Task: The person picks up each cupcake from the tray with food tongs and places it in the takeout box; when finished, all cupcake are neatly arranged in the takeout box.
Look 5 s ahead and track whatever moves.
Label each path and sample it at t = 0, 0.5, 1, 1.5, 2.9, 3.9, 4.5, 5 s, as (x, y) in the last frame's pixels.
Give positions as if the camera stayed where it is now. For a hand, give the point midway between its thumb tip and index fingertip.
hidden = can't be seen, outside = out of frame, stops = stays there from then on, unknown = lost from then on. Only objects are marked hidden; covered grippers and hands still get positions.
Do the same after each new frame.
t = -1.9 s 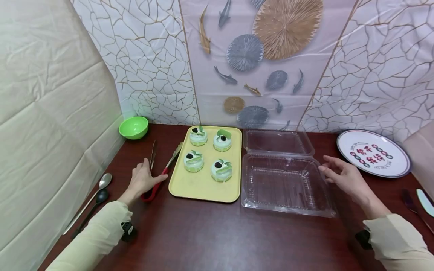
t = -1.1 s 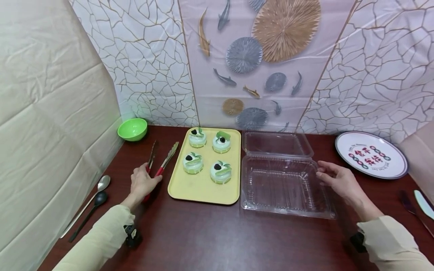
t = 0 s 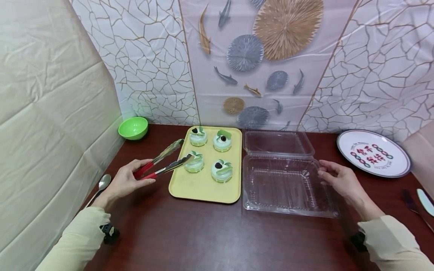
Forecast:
red-handled metal tongs: (159, 165) (160, 169) (167, 167) (168, 167) (251, 169) (280, 181) stops
green cream cupcake: (194, 162) (194, 162) (194, 162) (194, 162) (283, 175) (311, 194) (307, 197) (307, 197)
left hand: (160, 170) (161, 172) (165, 169) (166, 170) (243, 167) (274, 177) stops

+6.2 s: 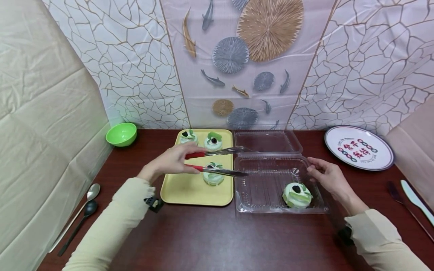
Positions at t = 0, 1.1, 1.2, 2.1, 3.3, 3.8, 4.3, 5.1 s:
red-handled metal tongs: (213, 161) (185, 175) (185, 175) (198, 161) (248, 167) (250, 168) (253, 169) (253, 170)
green cream cupcake: (214, 175) (214, 175) (214, 175) (228, 159) (277, 173) (278, 174) stops
left hand: (208, 161) (182, 176) (182, 176) (194, 162) (243, 166) (245, 165) (249, 165) (248, 167)

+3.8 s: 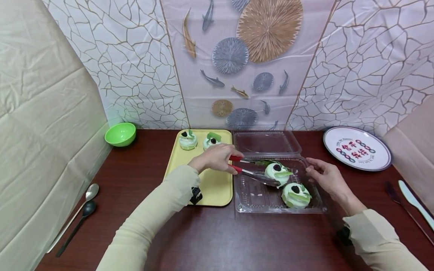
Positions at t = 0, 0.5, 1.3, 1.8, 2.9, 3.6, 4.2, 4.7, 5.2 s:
red-handled metal tongs: (250, 168) (253, 169) (252, 170) (240, 165) (160, 146) (165, 149) (166, 150) (163, 152) (173, 149)
green cream cupcake: (188, 140) (188, 140) (188, 140) (188, 140) (188, 140) (188, 140) (188, 140) (184, 141) (201, 139)
left hand: (244, 165) (248, 166) (247, 167) (235, 162) (159, 151) (163, 153) (164, 153) (161, 155) (171, 153)

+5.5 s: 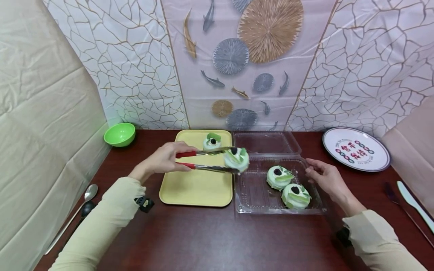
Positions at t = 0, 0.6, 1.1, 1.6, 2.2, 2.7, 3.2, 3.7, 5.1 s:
red-handled metal tongs: (204, 160) (236, 176) (244, 179) (247, 179) (247, 179) (246, 179) (246, 179) (240, 175) (188, 151)
green cream cupcake: (236, 159) (266, 186) (271, 192) (273, 195) (271, 195) stops
left hand: (199, 160) (230, 171) (236, 173) (240, 173) (241, 172) (241, 172) (240, 172) (234, 169) (187, 153)

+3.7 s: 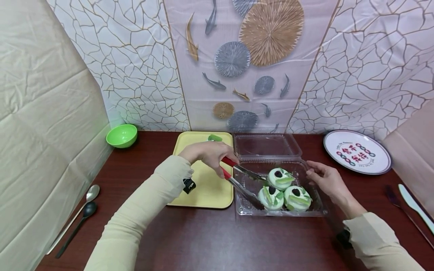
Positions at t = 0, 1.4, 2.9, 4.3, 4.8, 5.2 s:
red-handled metal tongs: (241, 177) (189, 152) (193, 153) (229, 165) stops
green cream cupcake: (215, 139) (215, 139) (218, 144) (258, 172) stops
left hand: (235, 171) (188, 154) (191, 155) (225, 162) (227, 160) (228, 160)

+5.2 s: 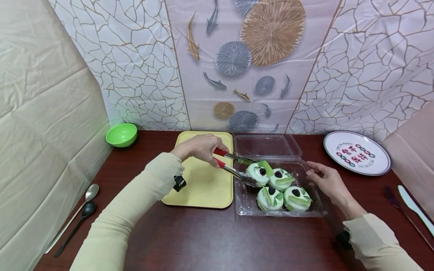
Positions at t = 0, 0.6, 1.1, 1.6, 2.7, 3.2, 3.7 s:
red-handled metal tongs: (233, 164) (233, 163) (234, 164) (235, 165) (230, 166) (208, 148) (152, 150)
left hand: (228, 160) (228, 160) (230, 160) (231, 162) (227, 162) (205, 149) (155, 153)

